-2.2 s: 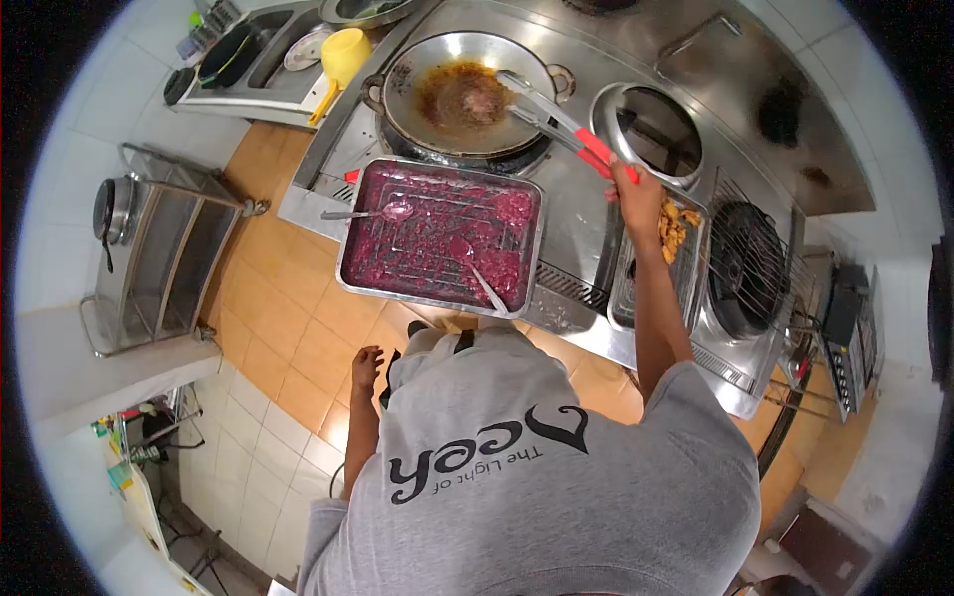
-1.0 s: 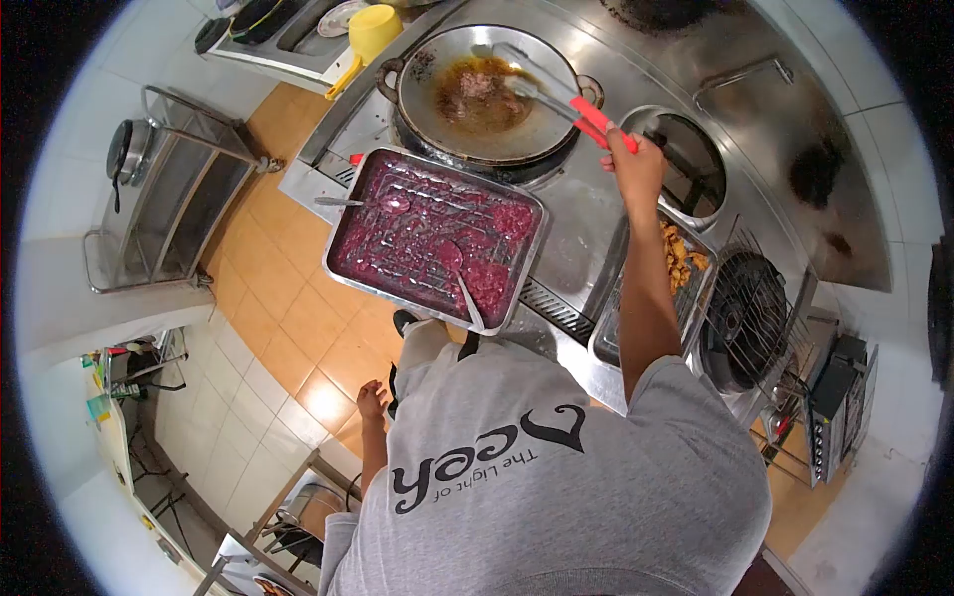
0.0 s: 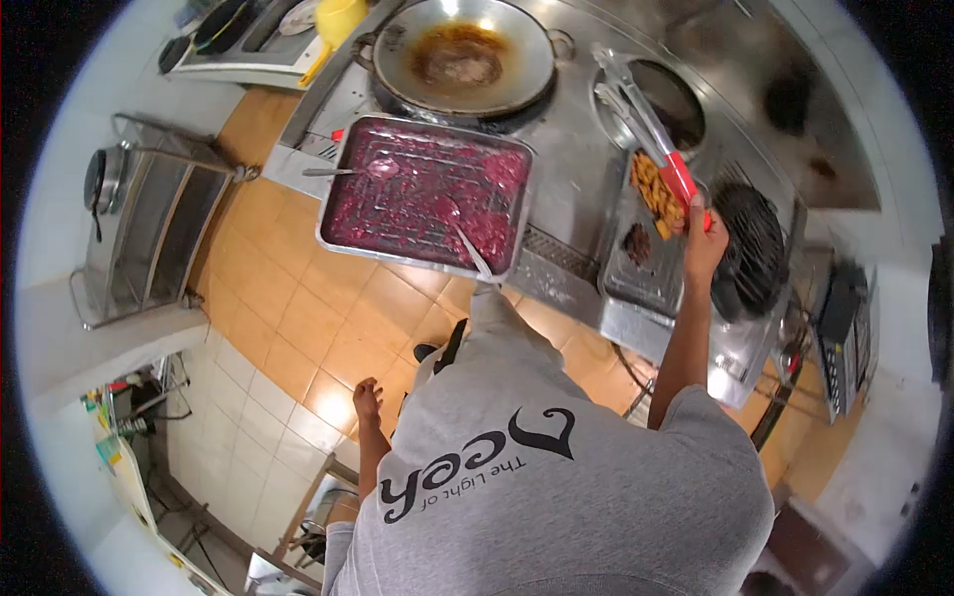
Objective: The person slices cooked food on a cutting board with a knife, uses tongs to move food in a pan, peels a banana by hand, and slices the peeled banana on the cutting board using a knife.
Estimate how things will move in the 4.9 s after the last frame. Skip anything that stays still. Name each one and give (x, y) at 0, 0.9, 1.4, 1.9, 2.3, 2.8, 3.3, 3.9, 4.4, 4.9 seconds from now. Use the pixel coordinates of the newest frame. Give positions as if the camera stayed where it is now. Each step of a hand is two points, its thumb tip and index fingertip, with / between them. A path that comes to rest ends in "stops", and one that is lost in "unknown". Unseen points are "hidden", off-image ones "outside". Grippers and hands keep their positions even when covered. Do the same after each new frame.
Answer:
red-handled metal tongs: (650, 134) (646, 323) (647, 295) (647, 295) hidden hidden hidden hidden hidden hidden
left hand: (369, 380)/(373, 378) (391, 456)/(393, 453) (437, 526)/(442, 521) (434, 590)/(437, 579) outside outside outside outside (235, 558)/(230, 543) (176, 522)/(173, 512)
right hand: (695, 197)/(685, 207) (646, 365)/(656, 364) (659, 382)/(659, 370) (466, 533)/(451, 514) outside outside outside outside (245, 550)/(251, 540) (169, 519)/(171, 511)

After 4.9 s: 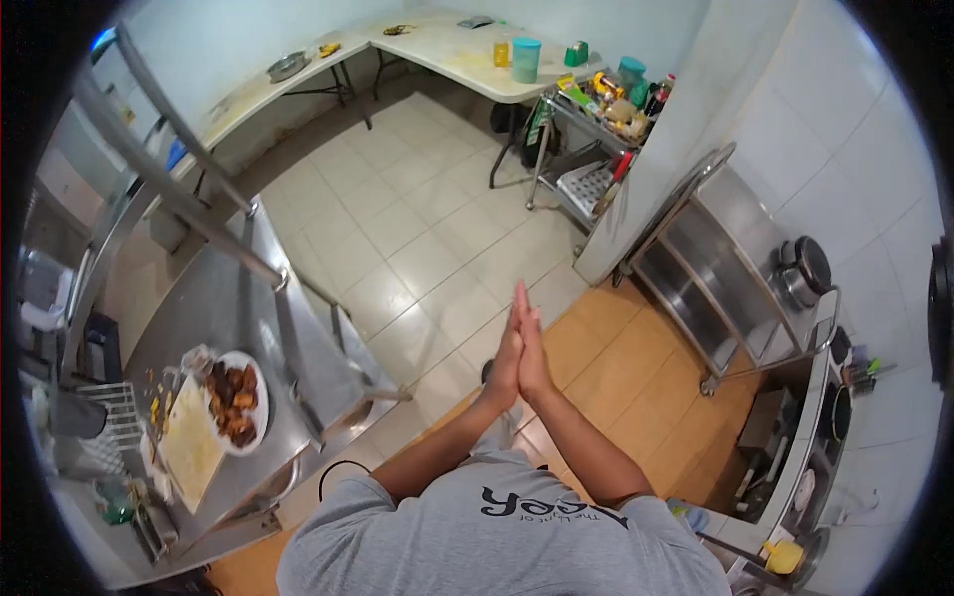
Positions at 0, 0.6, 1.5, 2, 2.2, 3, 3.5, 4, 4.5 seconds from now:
left hand: (513, 332)/(514, 300) (486, 101)/(481, 103) (327, 52)/(323, 57) (328, 45)/(326, 50) (296, 48)/(296, 57) (309, 35)/(315, 42) (318, 37)/(324, 44) (357, 25)/(357, 31) (389, 31)/(384, 35)
right hand: (525, 312)/(511, 287) (493, 124)/(482, 127) unknown

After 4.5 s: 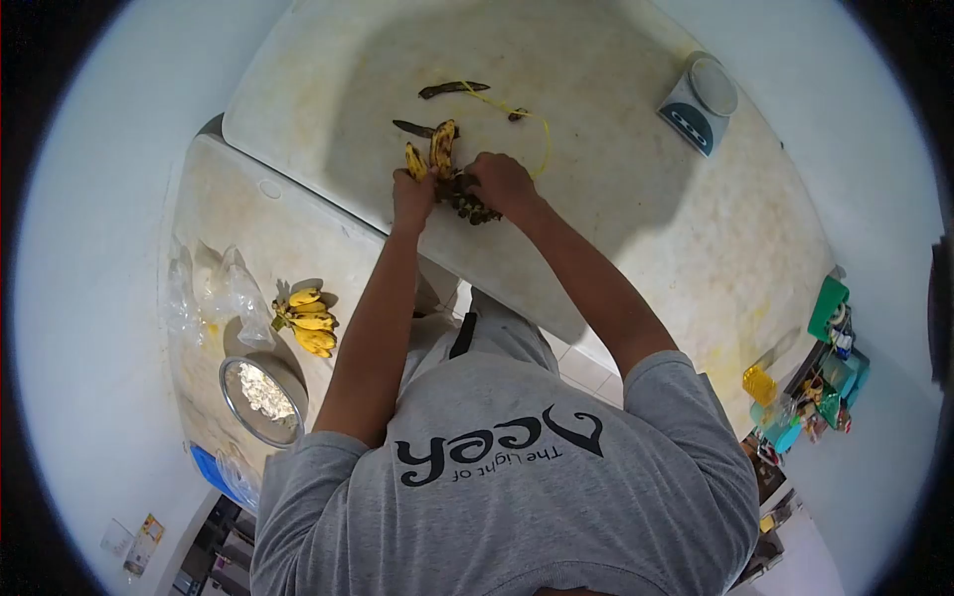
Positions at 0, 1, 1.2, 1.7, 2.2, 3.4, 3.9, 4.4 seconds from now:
small banana: (416, 162) (396, 201) (407, 208) (385, 303) (384, 359) (634, 459) (684, 493) (663, 523)
left hand: (436, 169)/(416, 176) (382, 190)/(389, 185) (405, 186)/(411, 182) (397, 296)/(411, 265) (372, 364)/(384, 314) (628, 467)/(639, 449) (676, 506)/(689, 487) (658, 534)/(664, 525)
right hand: (473, 188)/(470, 172) (472, 188)/(470, 168) (472, 187)/(467, 166) (469, 187)/(464, 164) (430, 286)/(433, 267) (617, 476)/(640, 454) (668, 509)/(689, 487) (652, 531)/(669, 518)

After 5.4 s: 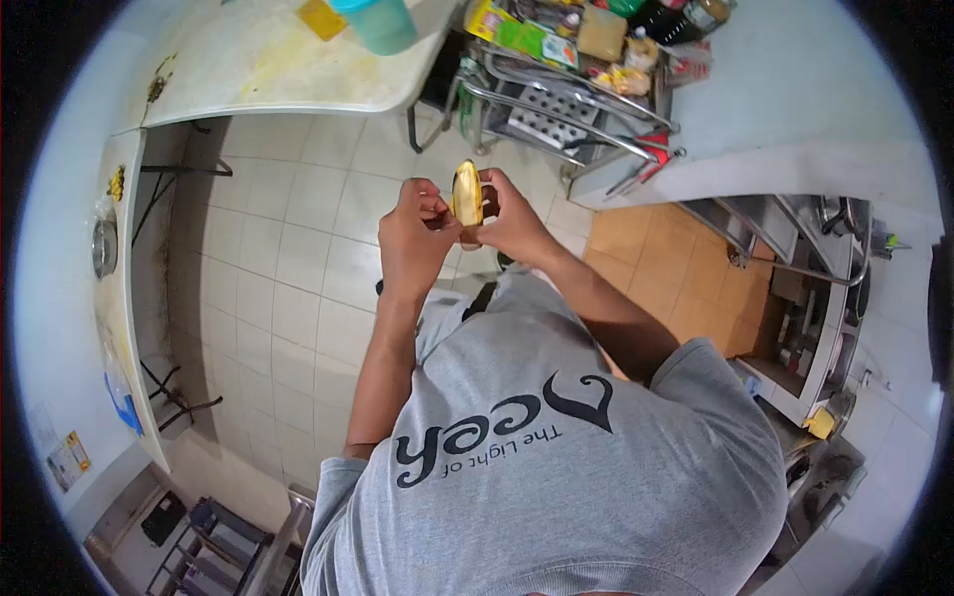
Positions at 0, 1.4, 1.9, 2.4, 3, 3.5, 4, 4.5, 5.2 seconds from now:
small banana: (467, 197) (700, 401) (752, 405) (739, 450) (673, 521) (671, 536) (670, 563) (615, 585) outside
yellow banana peel: hidden (692, 409) (748, 408) (735, 452) (667, 522) (668, 533) (667, 565) (608, 586) outside
left hand: (451, 216)/(438, 191) (699, 405)/(686, 406) (754, 416)/(740, 418) (735, 453)/(726, 456) (670, 523)/(665, 520) (674, 535)/(665, 528) (673, 564)/(666, 563) (609, 587)/(607, 584) outside
right hand: (453, 236)/(470, 184) (698, 417)/(692, 384) (744, 423)/(748, 391) (744, 463)/(731, 443) (674, 523)/(667, 511) (671, 546)/(673, 530) (671, 565)/(668, 557) (614, 588)/(610, 581) outside

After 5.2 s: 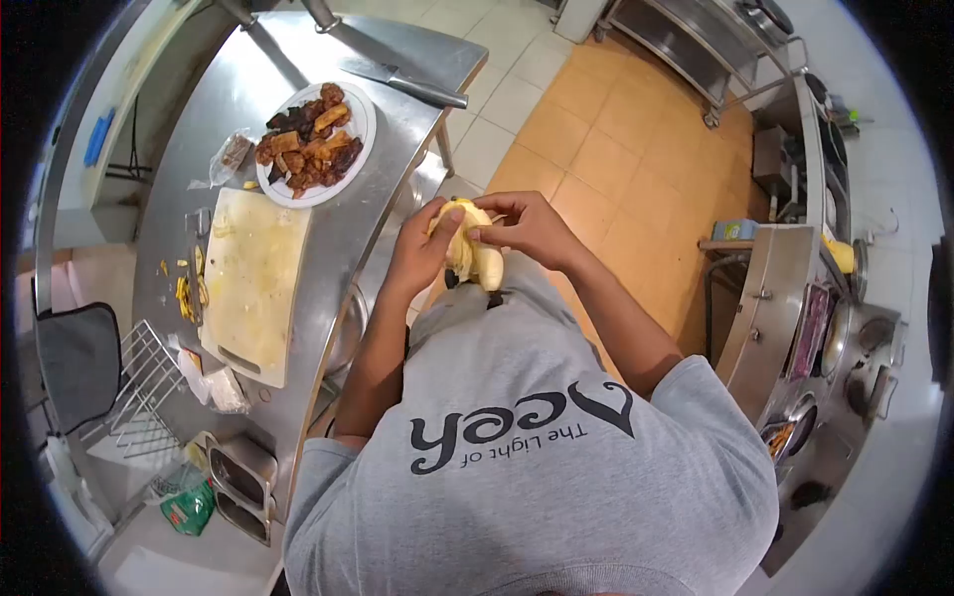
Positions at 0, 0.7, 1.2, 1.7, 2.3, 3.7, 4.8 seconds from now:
small banana: (481, 246) (437, 238) (429, 200) (351, 213) (240, 281) (258, 286) (255, 286)
yellow banana peel: (455, 238) (392, 253) (371, 220) (312, 244) (220, 315) hidden hidden
left hand: (458, 208)/(457, 219) (389, 223)/(393, 228) (391, 219)/(391, 221) (313, 229)/(314, 229) (201, 293)/(213, 293) (232, 296)/(229, 286) (235, 290)/(221, 277)
right hand: (473, 236)/(467, 216) (424, 218)/(407, 226) (423, 208)/(406, 211) (346, 214)/(346, 228) (230, 278)/(231, 284) (245, 262)/(253, 310) (244, 260)/(247, 293)

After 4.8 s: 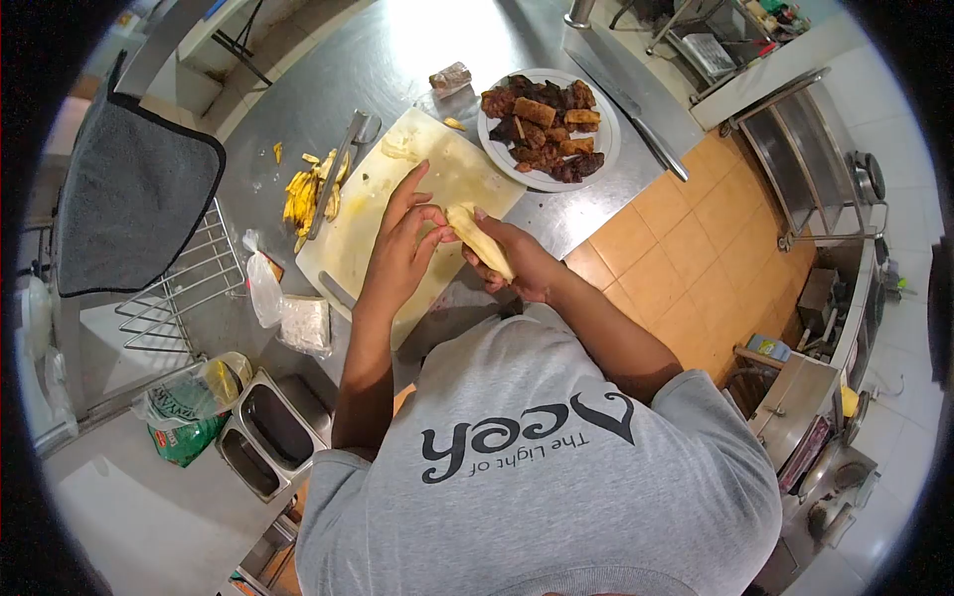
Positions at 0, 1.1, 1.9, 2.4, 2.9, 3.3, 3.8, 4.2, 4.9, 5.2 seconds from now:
small banana: (479, 241) (484, 246) (389, 218) (403, 228) (415, 225) (413, 226) (438, 226) (438, 226) (438, 226) (408, 240)
large steel chef's knife: (630, 115) (630, 115) (624, 106) (676, 151) (521, 209) (532, 204) (612, 206) (643, 175) (518, 208) (474, 252)
golden-brown rectangular fritter: (534, 112) (534, 112) (534, 112) (534, 112) (475, 132) (466, 125) (470, 127) (502, 97) (501, 105) (501, 105)
left hand: (443, 231)/(438, 208) (276, 195)/(264, 193) (404, 228)/(371, 210) (392, 264)/(381, 226) (421, 256)/(402, 206) (421, 232)/(398, 199) (468, 116)/(452, 116) (486, 94)/(475, 97) (410, 263)/(387, 224) (422, 255)/(398, 217)
right hand: (479, 207)/(452, 240) (491, 209)/(456, 237) (646, 148)/(658, 130) (679, 203)/(683, 192) (540, 278)/(547, 245) (549, 278)/(559, 242) (609, 278)/(626, 247) (653, 240)/(660, 210) (574, 264)/(564, 219) (516, 314)/(503, 267)

